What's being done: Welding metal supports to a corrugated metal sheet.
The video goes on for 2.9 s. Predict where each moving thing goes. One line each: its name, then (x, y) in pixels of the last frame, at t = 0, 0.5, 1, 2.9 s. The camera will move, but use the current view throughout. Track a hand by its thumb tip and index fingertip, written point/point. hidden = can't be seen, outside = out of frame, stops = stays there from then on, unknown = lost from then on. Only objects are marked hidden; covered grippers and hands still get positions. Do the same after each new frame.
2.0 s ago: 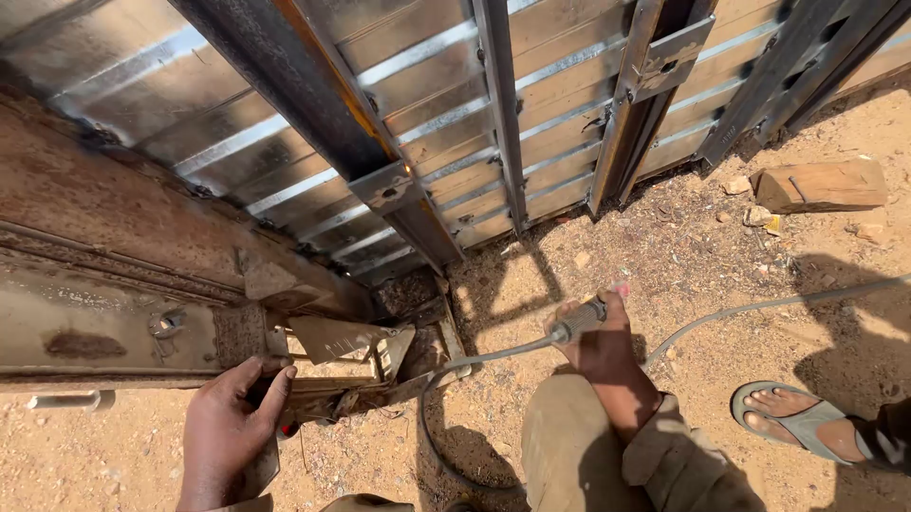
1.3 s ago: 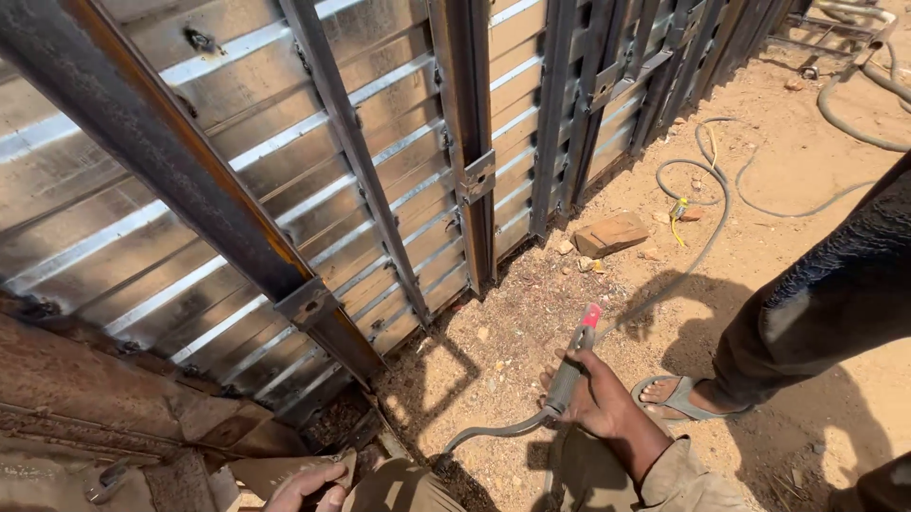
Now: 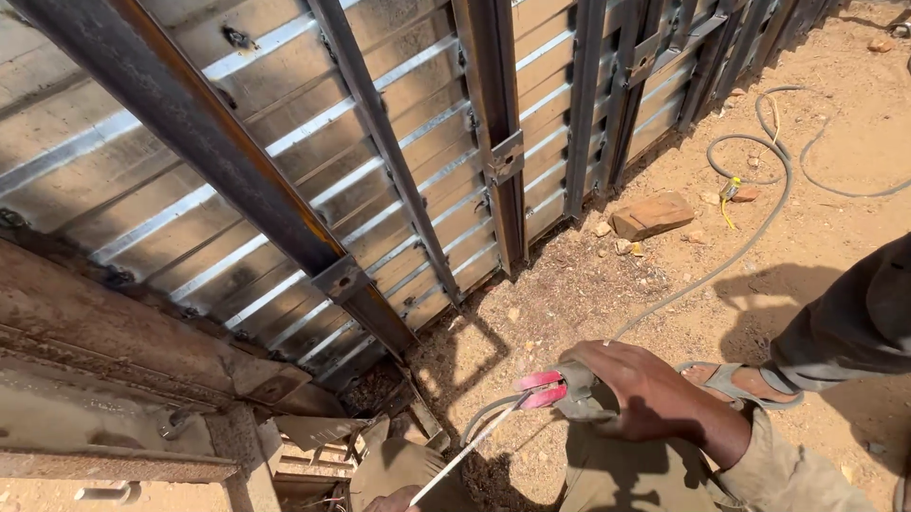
red-tipped electrode holder with cable: (572, 391) (538, 457) (512, 466) (531, 306)
welding electrode rod: (464, 452) outside (353, 470) (410, 270)
right hand: (586, 429)/(561, 348) (580, 486)/(533, 393) outside/(520, 464) (544, 340)/(531, 317)

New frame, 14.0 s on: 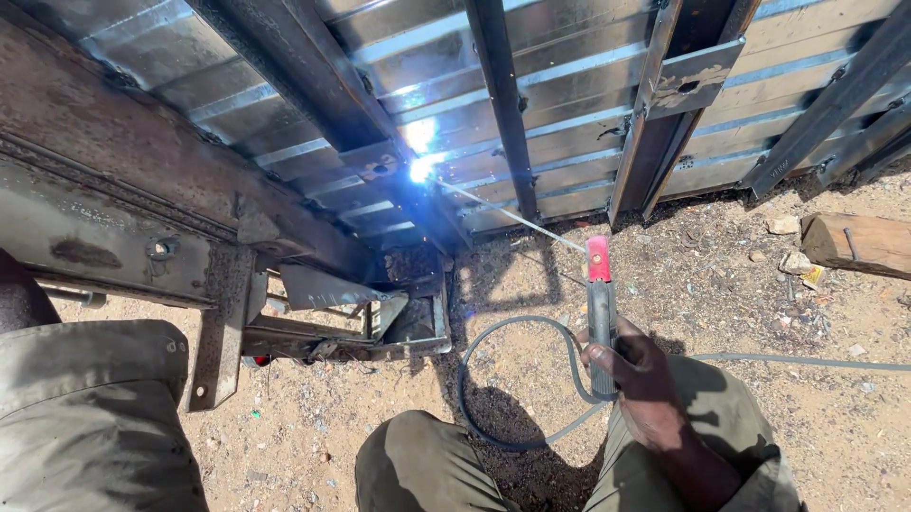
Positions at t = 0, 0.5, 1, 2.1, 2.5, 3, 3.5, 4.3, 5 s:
red-tipped electrode holder with cable: (601, 313) (644, 328) (656, 407) (574, 276) (587, 272) (591, 277) stops
welding electrode rod: (510, 215) (549, 180) (702, 190) (683, 119) (680, 124) (690, 133) (690, 133) (680, 138) (679, 143)
right hand: (595, 351)/(597, 312) (621, 382)/(624, 336) (636, 468)/(645, 392) (565, 328)/(596, 306) (579, 322)/(607, 302) (579, 328)/(604, 307) (577, 325)/(601, 308) (581, 333)/(607, 315) (580, 333)/(606, 315)

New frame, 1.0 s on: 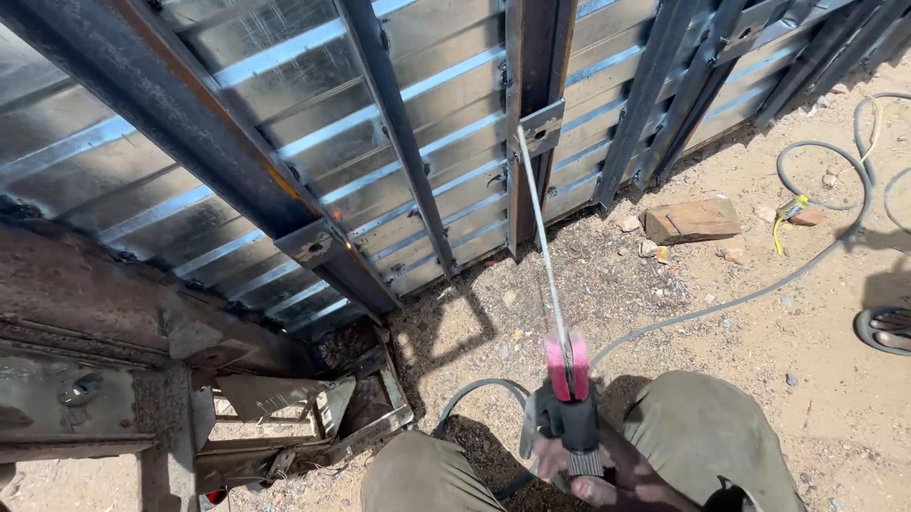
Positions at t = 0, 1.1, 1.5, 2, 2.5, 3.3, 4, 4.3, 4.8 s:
red-tipped electrode holder with cable: (575, 410) (480, 329) (490, 322) (494, 324) stops
welding electrode rod: (542, 235) (513, 191) (513, 194) (522, 199) (522, 198) (517, 204) stops
left hand: (157, 379)/(87, 330) (462, 434)/(474, 371) (463, 435)/(488, 367) (463, 440)/(485, 374) (459, 440)/(474, 384) (458, 429)/(466, 394) (454, 434)/(469, 392) (457, 429)/(484, 386) (454, 430)/(488, 383)
right hand: (578, 466)/(564, 402) (488, 376)/(506, 347) (497, 366)/(513, 341) (499, 371)/(512, 346) stops

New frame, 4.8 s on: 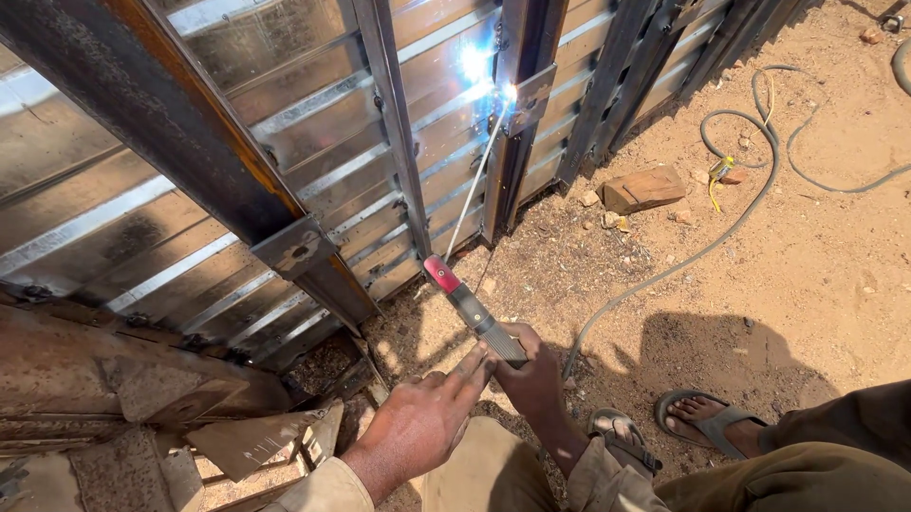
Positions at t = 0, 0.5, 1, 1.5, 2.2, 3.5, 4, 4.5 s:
left hand: (453, 422)/(478, 364) (454, 421)/(480, 365) (451, 422)/(472, 369) (449, 419)/(477, 366) (447, 423)/(464, 373) (445, 420)/(465, 368) (443, 420)/(448, 386) (442, 423)/(460, 375)

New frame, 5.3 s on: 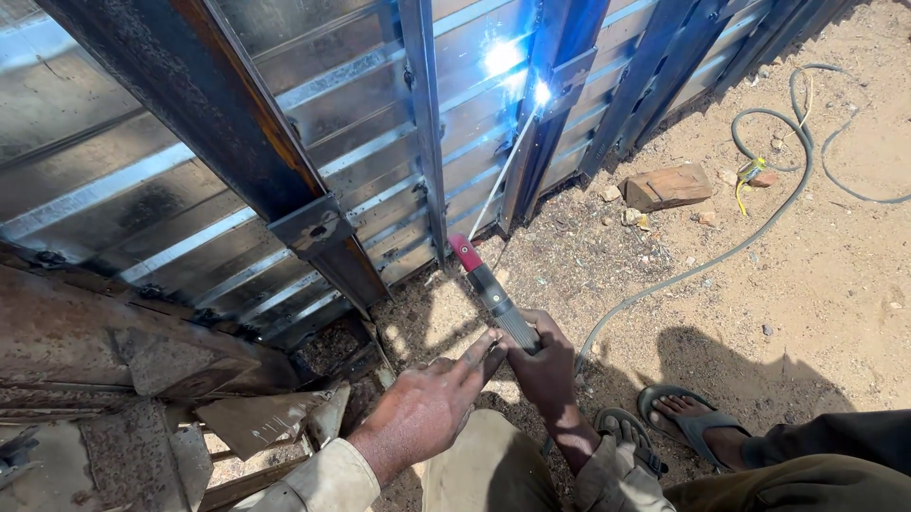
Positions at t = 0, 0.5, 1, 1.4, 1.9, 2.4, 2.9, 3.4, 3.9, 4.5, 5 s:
left hand: (452, 407)/(478, 355) (453, 405)/(484, 349) (450, 407)/(488, 348) (448, 407)/(481, 355) (447, 408)/(488, 352) (447, 406)/(471, 366) (452, 413)/(473, 368) (454, 416)/(472, 373) (456, 413)/(469, 377) (446, 416)/(473, 371) (448, 413)/(477, 366)

